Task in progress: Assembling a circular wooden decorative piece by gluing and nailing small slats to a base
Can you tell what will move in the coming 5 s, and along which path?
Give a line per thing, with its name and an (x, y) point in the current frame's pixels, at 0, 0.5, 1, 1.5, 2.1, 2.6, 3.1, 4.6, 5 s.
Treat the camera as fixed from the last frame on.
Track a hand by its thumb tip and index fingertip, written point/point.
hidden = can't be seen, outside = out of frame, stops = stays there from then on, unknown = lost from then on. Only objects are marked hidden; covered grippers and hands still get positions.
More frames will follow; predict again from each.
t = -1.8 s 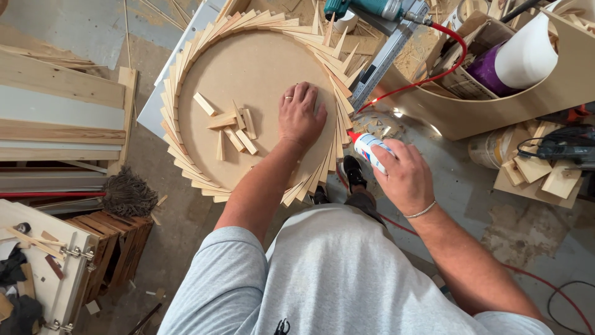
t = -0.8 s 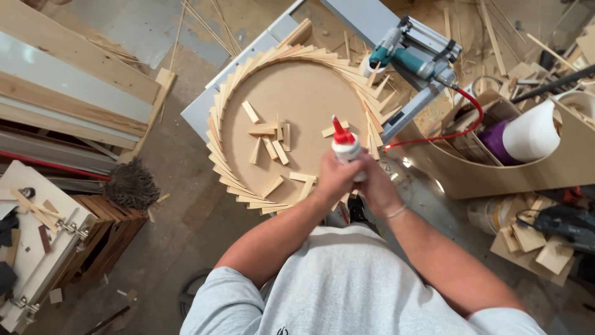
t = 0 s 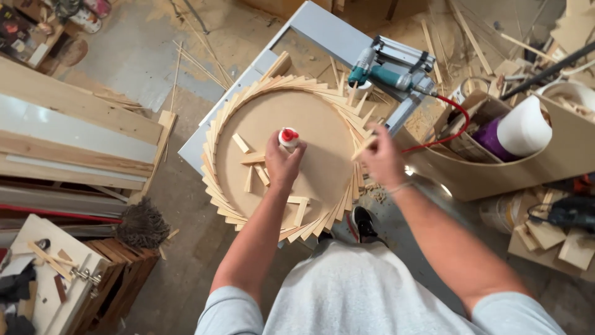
small tapered wooden slat: (363, 147) (389, 174) (397, 169) (397, 140) (390, 135) stops
left hand: (305, 145)/(286, 133) (376, 181)/(375, 167) (378, 174)/(377, 172) (369, 141)/(356, 140) (370, 141)/(362, 146) (374, 145)/(361, 149) stops
right hand: (364, 155)/(368, 126) (391, 179)/(390, 177) (393, 175)/(389, 168) (389, 144)/(389, 144) (377, 143)/(378, 144) (376, 142)/(378, 143) (371, 149)/(371, 156) (385, 154)/(374, 152) (383, 159)/(376, 158)

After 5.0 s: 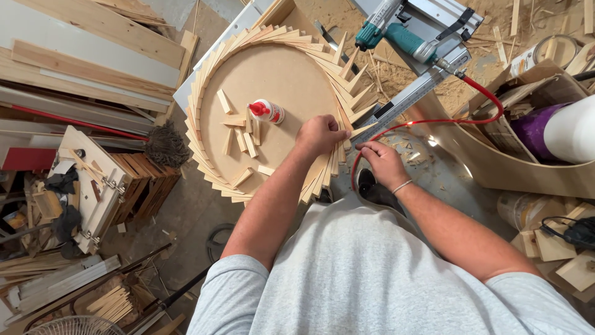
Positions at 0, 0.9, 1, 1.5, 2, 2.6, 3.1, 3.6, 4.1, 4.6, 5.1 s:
teal and silver nail gun: (390, 30) (390, 30) (390, 30) (385, 22) (418, 10) (399, 191) (385, 190) (381, 190) (383, 188) (395, 222) (402, 244)
left hand: (349, 135)/(336, 135) (349, 135)/(336, 135) (348, 134)/(336, 134) (348, 136)/(336, 136) (348, 133)/(329, 136) (349, 134)/(335, 134) (350, 135)/(333, 136) (350, 135)/(334, 137) (347, 135)/(333, 137) (343, 133)/(336, 131) (303, 184)/(298, 186)
right hand: (363, 148)/(357, 145) (387, 150)/(393, 156) (397, 133)/(406, 136) (388, 53)/(406, 13) (413, 28)/(437, 8) (385, 180)/(394, 193) (373, 179)/(384, 182) (368, 187)/(377, 182) (372, 186)/(380, 178) (381, 220)/(394, 218) (393, 245)/(411, 246)

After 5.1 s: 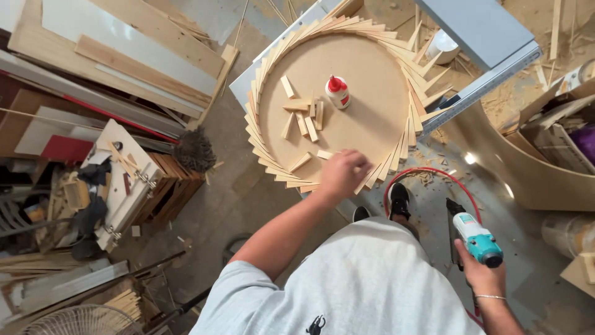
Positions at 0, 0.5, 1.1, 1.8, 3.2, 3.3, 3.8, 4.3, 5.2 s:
teal and silver nail gun: (475, 236) (496, 201) (493, 24) (461, 1) outside stops
small tapered wooden slat: (325, 154) (326, 154) (327, 154) (341, 141) (441, 148) (441, 153) (435, 151) (438, 154) (437, 136)
left hand: (373, 164)/(366, 167) (329, 163)/(333, 154) (325, 164)/(322, 158) (358, 152)/(349, 157) (425, 146)/(429, 133) (434, 160)/(435, 143) (427, 159)/(420, 145) (430, 162)/(423, 148) (419, 128)/(409, 121)
right hand: (457, 243)/(474, 247) (480, 216)/(483, 231) (498, 53)/(517, 6) (453, 37)/outside (440, 149)/(443, 148) (443, 153)/(444, 148) (488, 145)/(458, 159) (462, 152)/(460, 155) (447, 132)/(446, 132)

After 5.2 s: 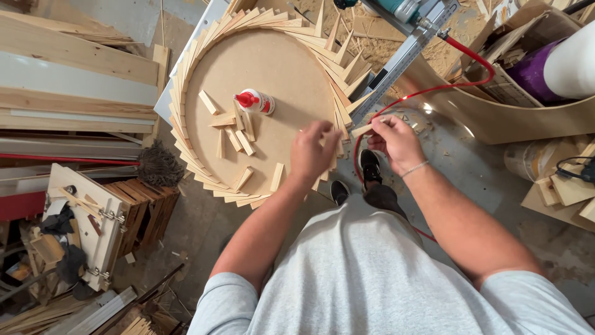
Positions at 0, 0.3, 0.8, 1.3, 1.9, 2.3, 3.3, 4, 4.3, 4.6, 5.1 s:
teal and silver nail gun: (390, 5) (390, 5) (390, 5) (390, 5) (390, 5) (390, 5) outside (434, 187) (402, 198) (402, 195) (393, 187)
small tapered wooden slat: (366, 128) (359, 122) (361, 122) (362, 120) (360, 120) (361, 121) (362, 125) (355, 116) (350, 114) stops
left hand: (341, 132)/(331, 126) (336, 120)/(329, 116) (348, 125)/(332, 119) stops
right hand: (375, 123)/(375, 122) (366, 118)/(367, 118) (366, 116)/(368, 115) (356, 124)/(353, 129) (361, 124)/(355, 129) (393, 112)/(388, 129) outside (406, 175)/(412, 179) (379, 186)/(381, 174) (377, 183)/(377, 168) (369, 175)/(374, 162)

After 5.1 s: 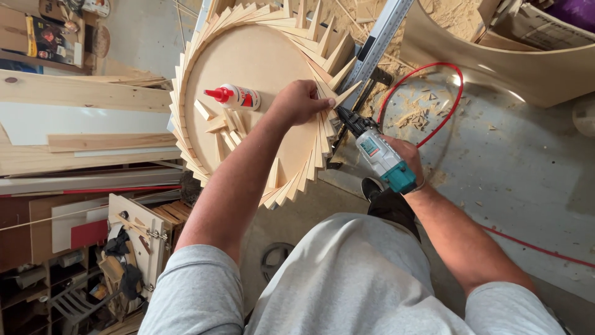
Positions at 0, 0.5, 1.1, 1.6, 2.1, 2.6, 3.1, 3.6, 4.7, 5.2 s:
teal and silver nail gun: (381, 154) (381, 160) outside outside outside outside stops
small tapered wooden slat: (346, 94) (346, 93) (352, 92) (349, 72) (350, 86) stops
small tapered wooden slat: (273, 173) (273, 173) (273, 173) (273, 173) (273, 173) (273, 169) (272, 164) (286, 182) (360, 125) (354, 110)
left hand: (333, 103)/(314, 106) (332, 105)/(314, 108) (331, 101)/(315, 105) (330, 94)/(315, 102) (322, 86)/(315, 97) (273, 148)/(265, 152) (278, 171)/(268, 173) (282, 178)/(288, 176) (319, 150)/(317, 134) (321, 111)/(316, 107)
right hand: (371, 153)/(374, 137) (379, 162)/(383, 146) (410, 26)/outside outside outside outside (362, 130)/(364, 129) (297, 187)/(296, 162) (361, 124)/(363, 122) (353, 107)/(358, 108)

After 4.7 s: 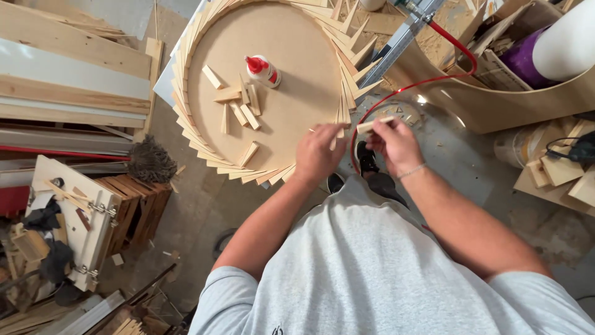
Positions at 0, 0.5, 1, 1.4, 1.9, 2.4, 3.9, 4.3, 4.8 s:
small tapered wooden slat: (374, 124) (364, 110) stops
left hand: (344, 139)/(347, 124) (344, 105)/(336, 101) (351, 109)/(339, 107) stops
right hand: (376, 123)/(375, 121) (364, 107)/(367, 109) (363, 106)/(367, 111) (355, 110)/(355, 114) (353, 109)/(356, 116) (368, 115)/(357, 118) (346, 138)/(360, 115) (346, 139)/(357, 115) (360, 139)/(359, 122)

